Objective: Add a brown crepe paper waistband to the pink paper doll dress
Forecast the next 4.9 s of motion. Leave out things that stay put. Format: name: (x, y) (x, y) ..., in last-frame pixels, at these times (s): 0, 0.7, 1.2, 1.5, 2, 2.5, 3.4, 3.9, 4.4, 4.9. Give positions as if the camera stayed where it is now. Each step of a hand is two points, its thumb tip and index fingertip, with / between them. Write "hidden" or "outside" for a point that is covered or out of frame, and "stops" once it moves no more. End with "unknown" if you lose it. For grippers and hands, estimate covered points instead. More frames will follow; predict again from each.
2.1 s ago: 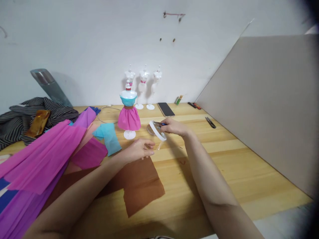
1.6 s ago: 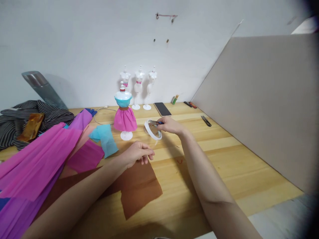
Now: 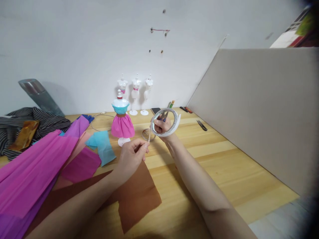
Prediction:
white tape roll: (165, 123) (153, 127) (151, 129) (150, 128) (151, 128) (139, 141) (147, 144) (142, 163) (145, 174) (151, 151)
blue thread snips: (163, 117) (156, 122) (159, 125) (159, 124) (160, 123) (147, 134) (152, 131) (157, 152) (164, 163) (160, 155)
left hand: (147, 144)/(147, 152) (148, 140)/(147, 145) (141, 142)/(143, 140) (139, 140)/(142, 140) (138, 135)/(141, 133) (143, 138)/(140, 145) (149, 151)/(139, 159) (148, 163)/(141, 168) (148, 180)/(145, 177) (130, 157)/(130, 165)
right hand: (153, 120)/(157, 123) (148, 122)/(153, 125) (152, 124)/(152, 124) (154, 124)/(153, 124) (154, 123)/(156, 124) (147, 134)/(143, 133) (156, 131)/(160, 139) (150, 163)/(150, 161) (166, 189)/(159, 171) (157, 159)/(159, 161)

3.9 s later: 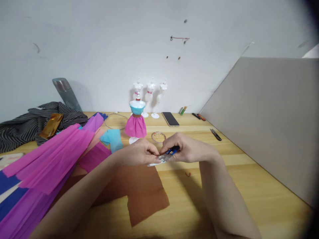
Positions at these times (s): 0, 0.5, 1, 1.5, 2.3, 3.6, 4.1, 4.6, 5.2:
white tape roll: (157, 161) (163, 169) (163, 153) (163, 156) (157, 150) (167, 153) stops
blue thread snips: (170, 153) (177, 165) (169, 158) (167, 162) (170, 164) (151, 159) (135, 167) (140, 163) (149, 157)
brown crepe paper sheet: (131, 185) (131, 185) (131, 185) (131, 185) (131, 185) (123, 192) hidden hidden (0, 176)
left hand: (162, 162)/(154, 166) (167, 175)/(161, 174) (145, 155)/(144, 161) (156, 158)/(157, 159) (157, 156)/(158, 153) (128, 176)/(130, 174) unknown
right hand: (163, 162)/(163, 161) (183, 187)/(173, 171) (167, 161)/(169, 164) (174, 165)/(169, 165) (174, 166)/(166, 158) (153, 157)/(149, 157) (138, 164)/(142, 165) (146, 162)/(144, 160) (124, 152)/(121, 154)

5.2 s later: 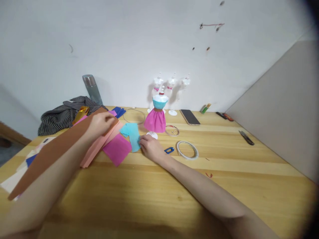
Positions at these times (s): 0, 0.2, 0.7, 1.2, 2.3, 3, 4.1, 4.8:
brown crepe paper sheet: (57, 149) (90, 130) stops
light blue crepe paper strip: (135, 137) (135, 137) (135, 137) (137, 140) (160, 133) (164, 136) (165, 132) (163, 132)
left hand: (112, 120)/(114, 119) (126, 129)/(130, 129) (134, 143)/(133, 147) (136, 154)/(137, 151) (167, 128)/(159, 134) (172, 117)/(171, 119) (170, 116)/(166, 118) (169, 116)/(165, 114)
right hand: (142, 144)/(139, 147) (146, 139)/(144, 143) (149, 142)/(146, 144) (146, 148)/(143, 151) (172, 130)/(169, 128) (182, 116)/(181, 120) (184, 117)/(186, 119) (181, 116)/(183, 115)

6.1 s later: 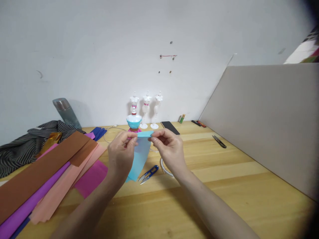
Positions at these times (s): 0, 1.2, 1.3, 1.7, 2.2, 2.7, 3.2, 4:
left hand: (135, 137)/(137, 138) (143, 139)/(139, 132) (143, 140)/(140, 133) (140, 138)/(140, 133) (144, 139)/(140, 133) (144, 141)/(139, 140) (142, 140)/(138, 137) (143, 143)/(140, 135)

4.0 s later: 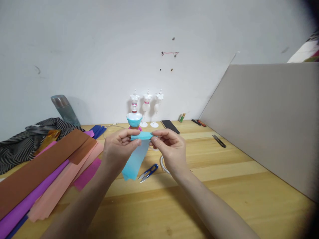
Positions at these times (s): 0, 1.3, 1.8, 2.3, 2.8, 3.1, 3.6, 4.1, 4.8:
left hand: (143, 141)/(140, 133) (140, 139)/(139, 133) (141, 140)/(140, 133) (140, 140)/(139, 135) (141, 137)/(138, 136) (141, 137)/(138, 136) (139, 138)/(137, 137) (141, 137)/(136, 136) (141, 138)/(135, 137)

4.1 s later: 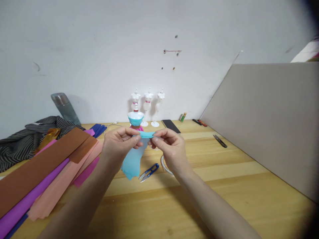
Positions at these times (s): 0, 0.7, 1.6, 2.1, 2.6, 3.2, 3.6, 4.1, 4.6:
right hand: (152, 138)/(154, 139) (152, 136)/(152, 139) (152, 136)/(153, 137) (154, 136)/(154, 131) (156, 136)/(157, 130) (156, 136)/(157, 137) (157, 137)/(159, 138) (158, 135)/(156, 130) (157, 135)/(153, 134)

